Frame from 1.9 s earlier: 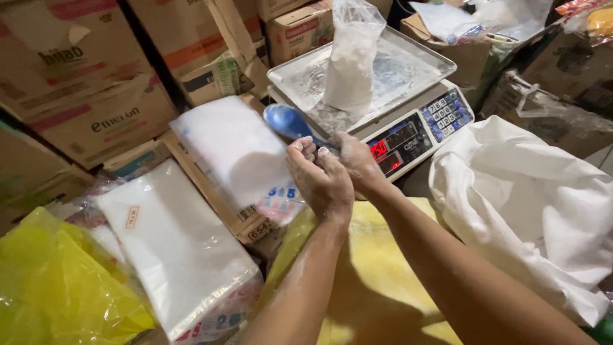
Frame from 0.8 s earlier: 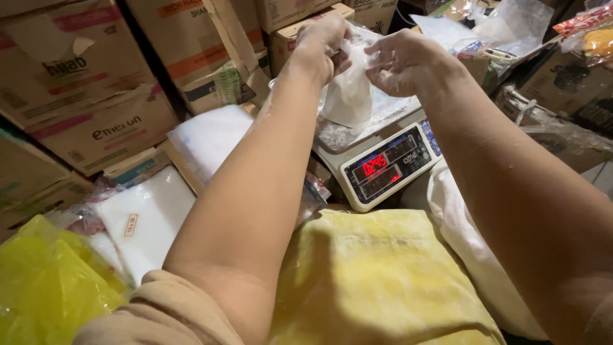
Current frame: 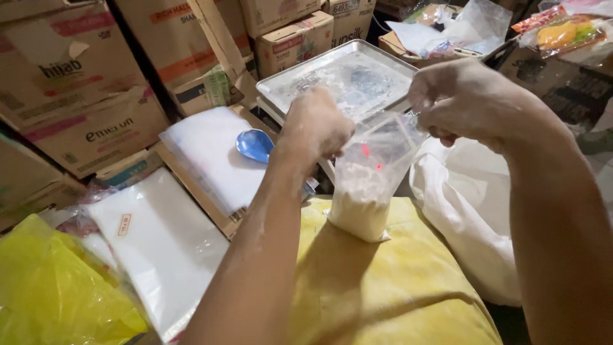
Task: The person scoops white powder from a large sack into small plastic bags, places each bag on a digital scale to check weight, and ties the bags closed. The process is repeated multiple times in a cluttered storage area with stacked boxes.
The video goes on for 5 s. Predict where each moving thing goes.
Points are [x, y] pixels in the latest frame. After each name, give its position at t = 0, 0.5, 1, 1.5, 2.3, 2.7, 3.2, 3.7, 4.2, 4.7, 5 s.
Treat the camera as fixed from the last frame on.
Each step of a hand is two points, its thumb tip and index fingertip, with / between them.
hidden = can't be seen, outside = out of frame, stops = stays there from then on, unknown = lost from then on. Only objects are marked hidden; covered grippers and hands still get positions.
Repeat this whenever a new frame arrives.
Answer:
small plastic bag of white powder: [366, 187] [351, 203] [269, 211] [243, 223] [211, 236] [173, 253] [166, 195] [182, 188] [199, 262] [197, 241] [229, 201]
left hand: [338, 126]/[335, 128] [341, 131]/[341, 138] [264, 162]/[237, 132] [243, 175]/[253, 183] [207, 169]/[228, 178] [217, 190]/[233, 199] [194, 234]/[207, 238] [178, 267]/[188, 255] [211, 214]/[222, 214] [208, 181]/[213, 205] [219, 148]/[232, 164]
right hand: [427, 119]/[426, 115] [345, 190]/[336, 165] [267, 151]/[253, 137] [211, 151]/[215, 168] [198, 145]/[173, 154] [214, 140]/[212, 161] [261, 195]/[284, 208] [327, 217]/[340, 219] [302, 205]/[309, 204] [234, 180]/[230, 174] [273, 146]/[278, 161]

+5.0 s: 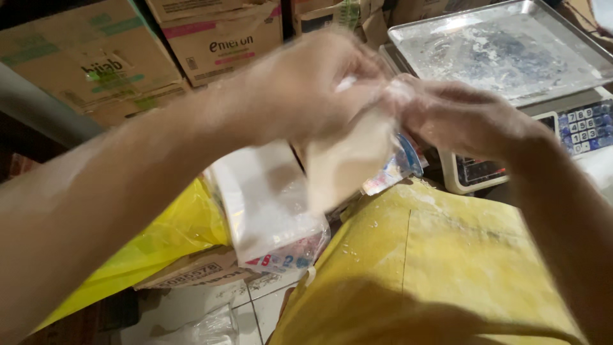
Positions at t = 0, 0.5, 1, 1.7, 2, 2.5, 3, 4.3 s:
small plastic bag of white powder: [350, 158] [402, 73] [370, 175] [426, 195] [430, 200] [426, 198] [423, 204] [416, 196]
left hand: [367, 97]/[367, 119] [393, 66]/[389, 81] [396, 116]/[397, 115] [415, 143]/[424, 133] [413, 152]/[435, 136] [425, 149]/[431, 140] [415, 149]/[414, 145] [414, 153]/[416, 154]
right hand: [409, 109]/[405, 129] [381, 84]/[361, 84] [408, 123]/[395, 136] [429, 151]/[430, 139] [423, 152]/[431, 141] [431, 155]/[443, 144] [431, 166]/[453, 148] [432, 165]/[426, 147]

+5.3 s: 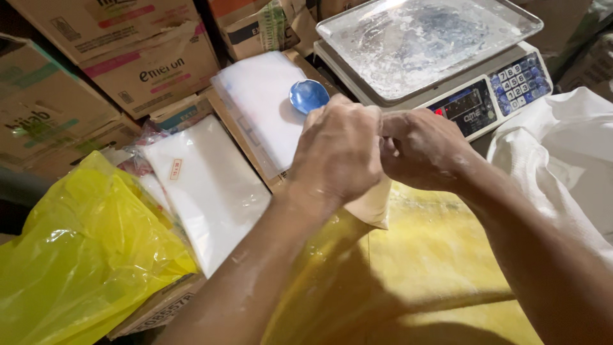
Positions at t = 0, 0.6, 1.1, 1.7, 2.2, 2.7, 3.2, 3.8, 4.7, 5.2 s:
small plastic bag of white powder: [372, 199] [373, 196] [377, 191] [365, 167] [447, 152] outside outside outside hidden hidden
left hand: [361, 142]/[368, 144] [368, 141]/[371, 129] [372, 140]/[381, 144] [364, 182]/[346, 154] [437, 153]/[415, 134] outside outside outside outside [446, 154]/[444, 149]
right hand: [380, 143]/[391, 154] [377, 123]/[383, 154] [398, 105]/[407, 141] [367, 210]/[370, 149] [435, 185]/[443, 135] outside outside outside outside [444, 147]/[448, 138]

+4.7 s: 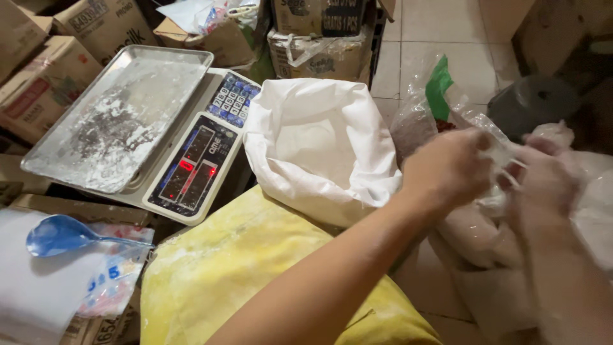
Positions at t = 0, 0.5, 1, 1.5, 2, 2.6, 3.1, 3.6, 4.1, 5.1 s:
small clear plastic bag: hidden hidden hidden [65, 304] [60, 311] [53, 284] [63, 280] [110, 255] [125, 219] [193, 153]
left hand: [487, 163]/[488, 145] [175, 203]/[176, 198] [40, 318]/[19, 305] [47, 307]/[30, 307] [14, 320]/[22, 322] [63, 276]/[52, 291] [45, 284]/[63, 282] [75, 261]/[92, 249] [55, 212]/[85, 210] [225, 160]/[234, 145]
right hand: [516, 145]/[531, 136] [178, 195]/[183, 182] [71, 286]/[58, 278] [67, 286]/[57, 282] [52, 293]/[70, 284] [83, 279]/[89, 282] [95, 276]/[115, 262] [125, 233]/[111, 235] [133, 168]/[127, 179] [265, 147]/[256, 137]

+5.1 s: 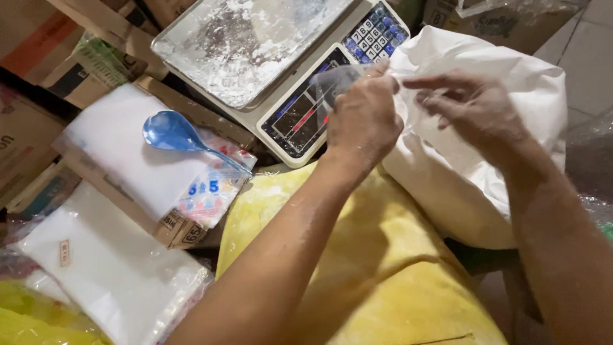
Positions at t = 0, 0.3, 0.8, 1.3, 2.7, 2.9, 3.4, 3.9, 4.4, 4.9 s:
small clear plastic bag: [345, 84] [337, 94] [338, 100] [337, 103] [332, 114] [332, 113] [333, 115] [329, 119] [327, 124] [323, 130]
translucent plastic scoop: hidden hidden [447, 114] [448, 119] [447, 126] [447, 128] [445, 120] [445, 129] [454, 142] [453, 126]
left hand: [380, 105]/[394, 90] [383, 111]/[369, 80] [396, 115]/[379, 89] [391, 119]/[376, 92] [384, 124]/[374, 96] [388, 123]/[374, 93] [385, 129]/[374, 100] [384, 132]/[375, 103] [379, 130]/[374, 95] [380, 134]/[371, 97]
right hand: [427, 104]/[416, 88] [436, 135]/[433, 118] [417, 157]/[424, 122] [436, 139]/[435, 100] [445, 173]/[444, 163] [452, 146]/[450, 131] [444, 157]/[440, 139] [440, 187]/[436, 174] [470, 134]/[468, 116] [471, 120]/[500, 100]

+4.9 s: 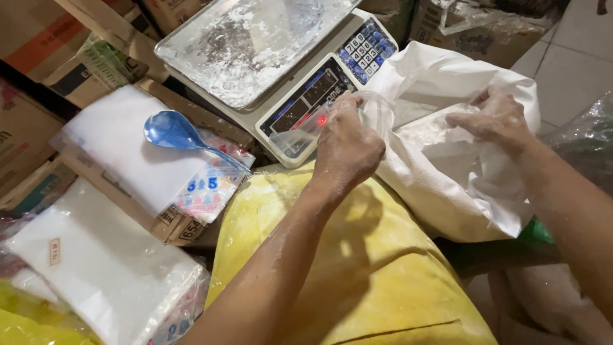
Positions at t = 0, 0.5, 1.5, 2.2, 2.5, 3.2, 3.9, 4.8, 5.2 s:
small clear plastic bag: [314, 129] [310, 130] [345, 79] [359, 85] [427, 76] [447, 97] [422, 102] [412, 98] [409, 95]
translucent plastic scoop: [433, 131] [437, 133] [496, 74] [513, 43] [548, 29] [565, 51] [538, 56] [521, 61] [514, 55]
left hand: [367, 132]/[358, 99] [364, 125]/[359, 99] [439, 81]/[445, 75] [467, 68]/[473, 70] [516, 58]/[512, 67] [517, 94]/[521, 73] [481, 101]/[487, 78] [461, 105]/[460, 77] [460, 98]/[470, 78]
right hand: [449, 124]/[474, 107] [466, 121]/[475, 121] [531, 47]/[536, 43] [502, 33]/outside [542, 21]/outside [569, 28]/outside [521, 46]/outside [501, 51]/outside [503, 44]/outside

